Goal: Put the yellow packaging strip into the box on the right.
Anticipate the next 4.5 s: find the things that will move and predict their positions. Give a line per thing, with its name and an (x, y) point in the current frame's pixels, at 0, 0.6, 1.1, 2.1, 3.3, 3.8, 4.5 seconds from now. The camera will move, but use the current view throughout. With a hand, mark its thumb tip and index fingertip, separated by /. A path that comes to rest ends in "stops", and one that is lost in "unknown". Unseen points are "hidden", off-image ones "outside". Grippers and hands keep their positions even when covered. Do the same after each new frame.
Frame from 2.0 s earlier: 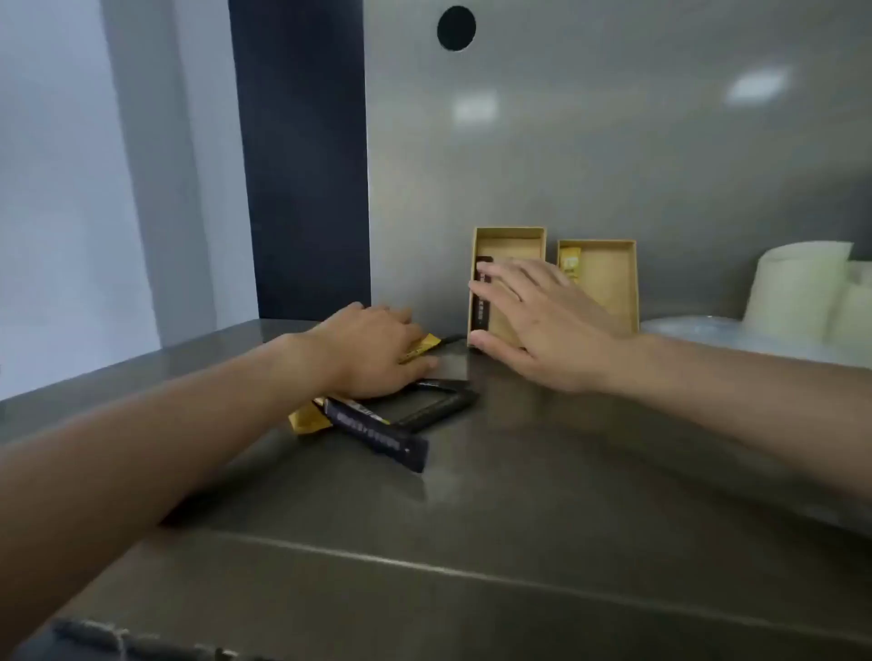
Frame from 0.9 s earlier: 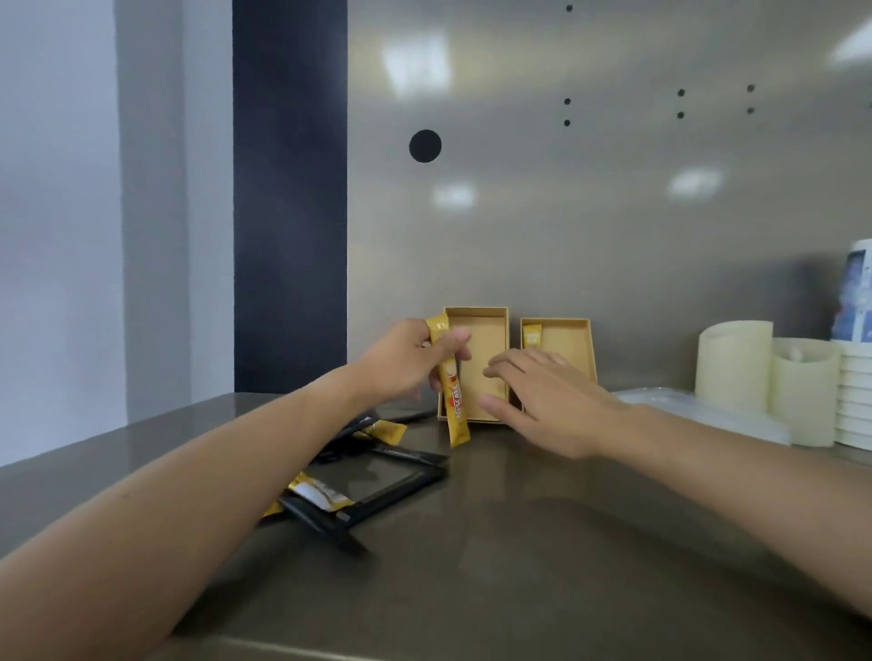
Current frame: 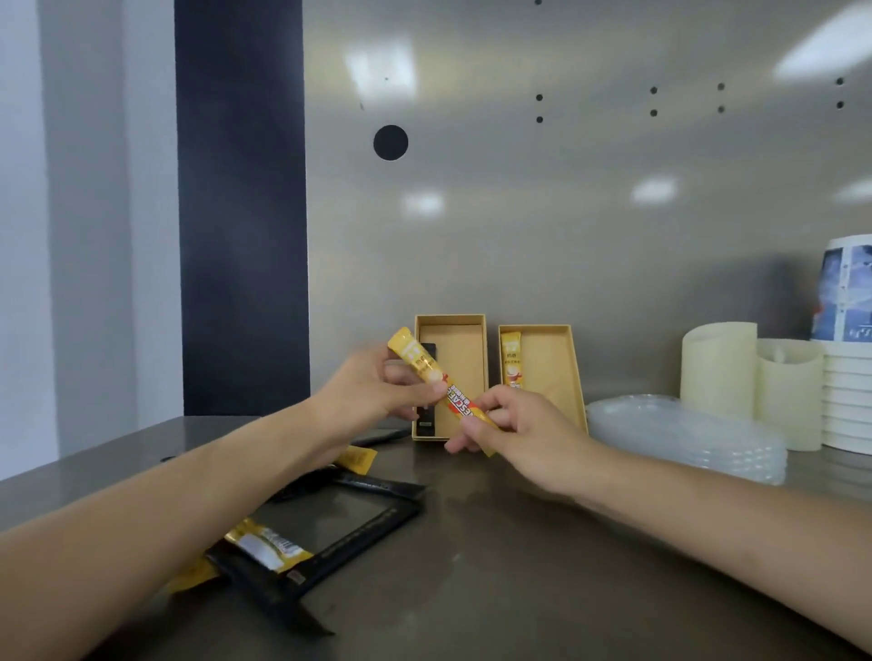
yellow Nescafe sachet: (444, 390) (482, 382) (529, 377) (502, 365) stops
black coffee sachet: (375, 485) (375, 485) (375, 485) (364, 487) (445, 393) (451, 388) (451, 387)
left hand: (444, 387)/(434, 372) (443, 376)/(443, 385) (377, 368)/(385, 379) (364, 439)/(377, 439) (415, 400)/(415, 413) (411, 381)/(424, 382) (395, 383)/(408, 383)
right hand: (460, 417)/(461, 420) (480, 389)/(480, 406) (524, 382)/(537, 380) (390, 490)/(394, 490) (472, 380)/(466, 398) (481, 383)/(465, 388) (474, 384)/(468, 378)

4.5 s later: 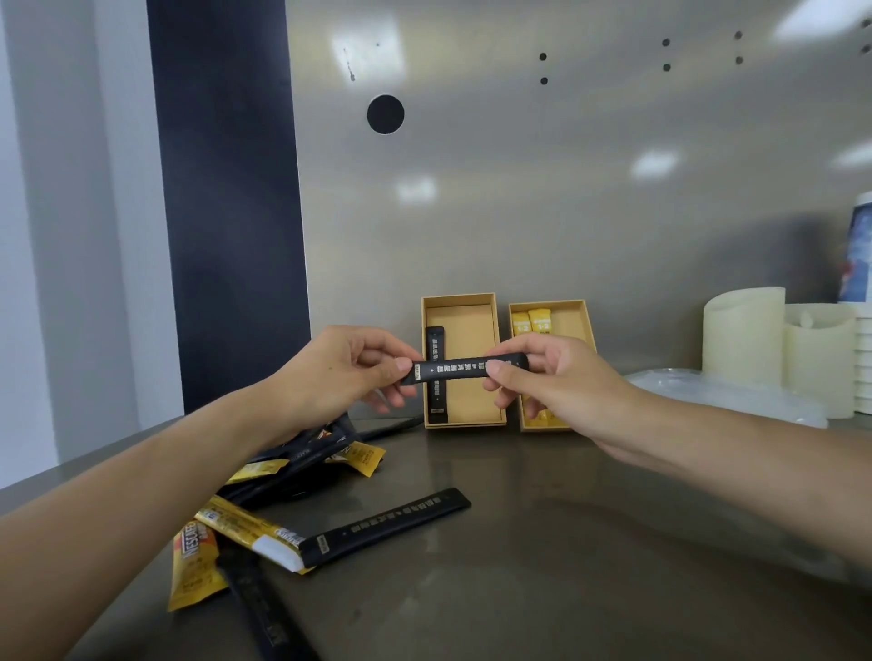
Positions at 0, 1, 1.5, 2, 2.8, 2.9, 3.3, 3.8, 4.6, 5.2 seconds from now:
black coffee sachet: (466, 368) (493, 378) (456, 363) (452, 374) stops
black coffee sachet: (386, 525) (386, 525) (386, 525) (386, 525) (401, 497) (430, 458) (489, 380) (491, 375) (513, 384) (514, 393)
yellow Nescafe sachet: (358, 457) (368, 459) (380, 445) (386, 433) (367, 455) (367, 455) (367, 455) (367, 455) (367, 455) hidden
left hand: (404, 367)/(418, 366) (355, 469)/(385, 452) (388, 446)/(394, 439) (391, 432)/(395, 433) (423, 420)/(416, 430) (434, 400)/(429, 424) (445, 415)/(448, 428) (444, 416)/(446, 427) (404, 425)/(419, 403) (394, 464)/(406, 453)
right hand: (489, 363)/(482, 358) (485, 359)/(493, 367) (454, 346)/(463, 328) (449, 366)/(460, 373) (435, 496)/(444, 483) (459, 447)/(462, 441) (514, 362)/(507, 369) (521, 354)/(507, 362) (526, 369)/(521, 367) (522, 373)/(523, 339)

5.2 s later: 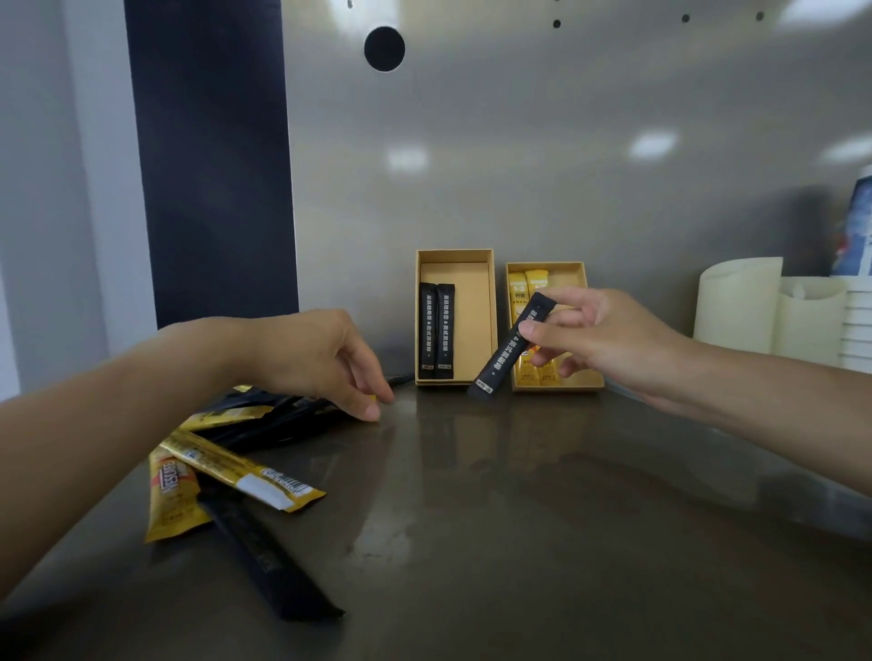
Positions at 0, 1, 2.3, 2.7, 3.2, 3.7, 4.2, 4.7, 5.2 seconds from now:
black coffee sachet: (512, 346) (448, 327) (445, 310) stops
yellow Nescafe sachet: hidden (372, 405) (380, 387) (381, 386) (381, 382) (375, 322) (444, 311) (433, 314) (443, 304)
left hand: (385, 413)/(398, 404) (382, 405)/(386, 406) (385, 393)/(394, 391) (387, 391)/(395, 389) (386, 388)/(395, 387) (395, 266)/(394, 258) (401, 257)/(405, 260) (394, 249)/(399, 257) (404, 274)/(400, 258)
right hand: (521, 326)/(523, 294) (451, 306)/(456, 269) (446, 373)/(431, 373) (446, 370)/(438, 371) (462, 394)/(462, 383) (443, 355)/(443, 353) (472, 375)/(465, 387) (465, 403)/(444, 369) (478, 349)/(470, 345)

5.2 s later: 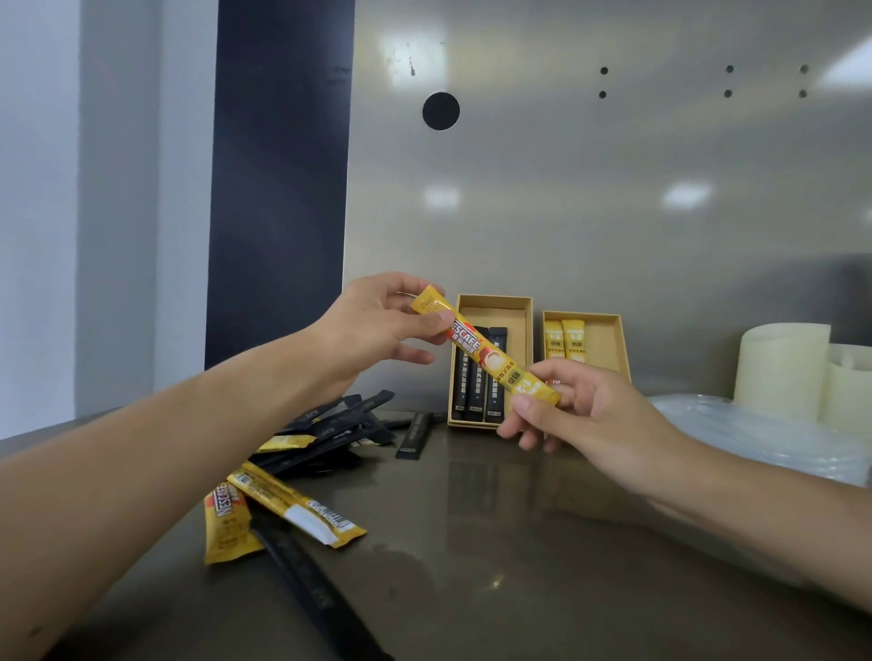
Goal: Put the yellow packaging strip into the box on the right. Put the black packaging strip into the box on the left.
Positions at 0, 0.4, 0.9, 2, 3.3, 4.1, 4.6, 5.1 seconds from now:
yellow Nescafe sachet: (485, 350) (529, 350) (527, 371) (528, 380) (597, 377) (605, 344) stops
left hand: (450, 319)/(445, 303) (486, 375)/(489, 365) (503, 364)/(500, 390) (508, 390)/(499, 401) (487, 390)/(481, 397) (409, 389)/(400, 396) (437, 439)/(395, 454) (393, 381)/(389, 363)
right hand: (517, 397)/(509, 393) (548, 338)/(534, 344) (534, 352)/(526, 371) (531, 356)/(520, 371) (596, 368)/(606, 363) (532, 418)/(569, 432) (511, 429)/(544, 438) (505, 432)/(519, 436)

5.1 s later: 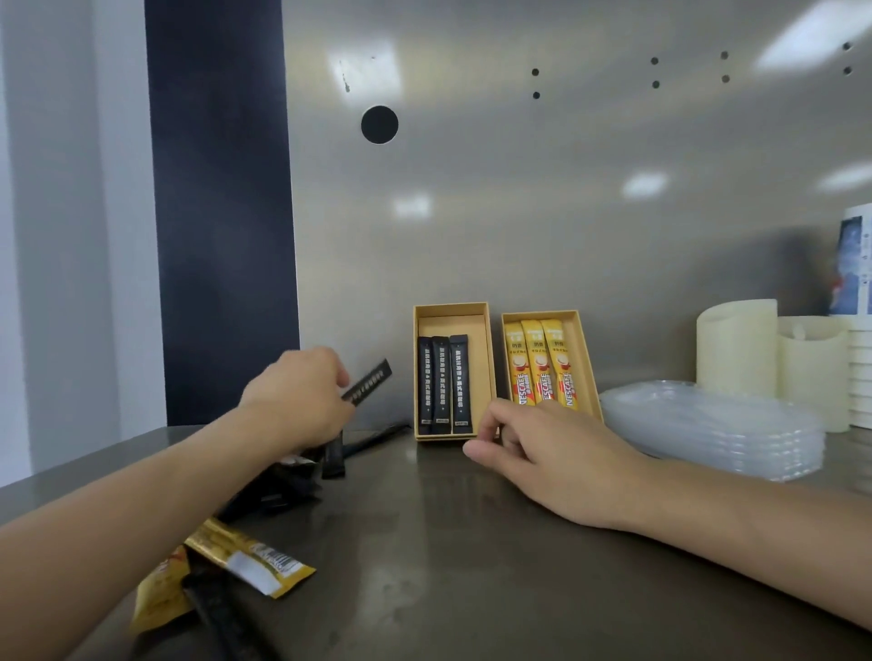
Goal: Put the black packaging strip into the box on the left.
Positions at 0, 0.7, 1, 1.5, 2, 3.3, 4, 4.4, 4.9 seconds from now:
black coffee sachet: (357, 388) (481, 395) (482, 395) (475, 404) (507, 398) (456, 385) stops
black coffee sachet: (334, 459) (334, 459) (334, 459) (334, 459) (334, 459) (334, 459) (359, 429) (366, 366) (456, 430)
left hand: (351, 403)/(348, 385) (436, 456)/(463, 415) (432, 406)/(454, 410) (449, 435)/(445, 423) (402, 418)/(397, 422) (309, 407)/(343, 418) (355, 443)/(338, 424) (351, 368)/(358, 370) (434, 404)/(455, 408)
right hand: (464, 444)/(481, 447) (501, 364)/(499, 379) (505, 363)/(503, 378) (487, 391)/(483, 387) (515, 378)/(513, 375) (453, 374)/(463, 373) (465, 449)/(490, 457) (465, 437)/(483, 433) (482, 403)/(488, 401)

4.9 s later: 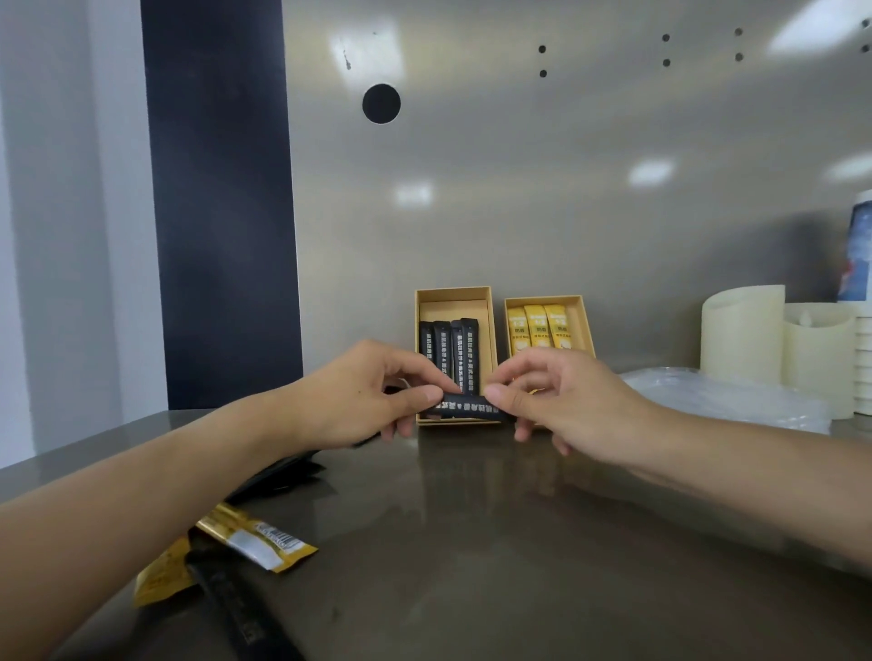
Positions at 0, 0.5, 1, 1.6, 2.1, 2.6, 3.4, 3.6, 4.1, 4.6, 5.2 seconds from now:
black coffee sachet: (461, 406) (473, 387) (469, 374) (509, 393) (496, 395) (494, 393) (449, 360) (450, 367) (444, 366) (452, 359) (452, 359)
black coffee sachet: (368, 428) (368, 428) (368, 428) (368, 428) (368, 428) (370, 426) (331, 366) (325, 363) (339, 347) (449, 375) (485, 378)
left hand: (436, 388)/(457, 392) (418, 359)/(425, 387) (423, 368)/(413, 389) (385, 378)/(385, 399) (367, 424)/(368, 428) (361, 426)/(342, 434) (326, 375)/(325, 385) (325, 369)/(319, 386) (358, 346)/(338, 377) (440, 390)/(433, 379) (419, 408)/(439, 392)
right hand: (485, 386)/(490, 385) (507, 372)/(511, 379) (506, 359)/(505, 355) (514, 355)/(515, 360) (493, 384)/(501, 385) (494, 378)/(502, 386) (447, 346)/(458, 331) (447, 354)/(460, 334) (454, 358)/(464, 370) (485, 347)/(483, 402) (506, 360)/(496, 377)

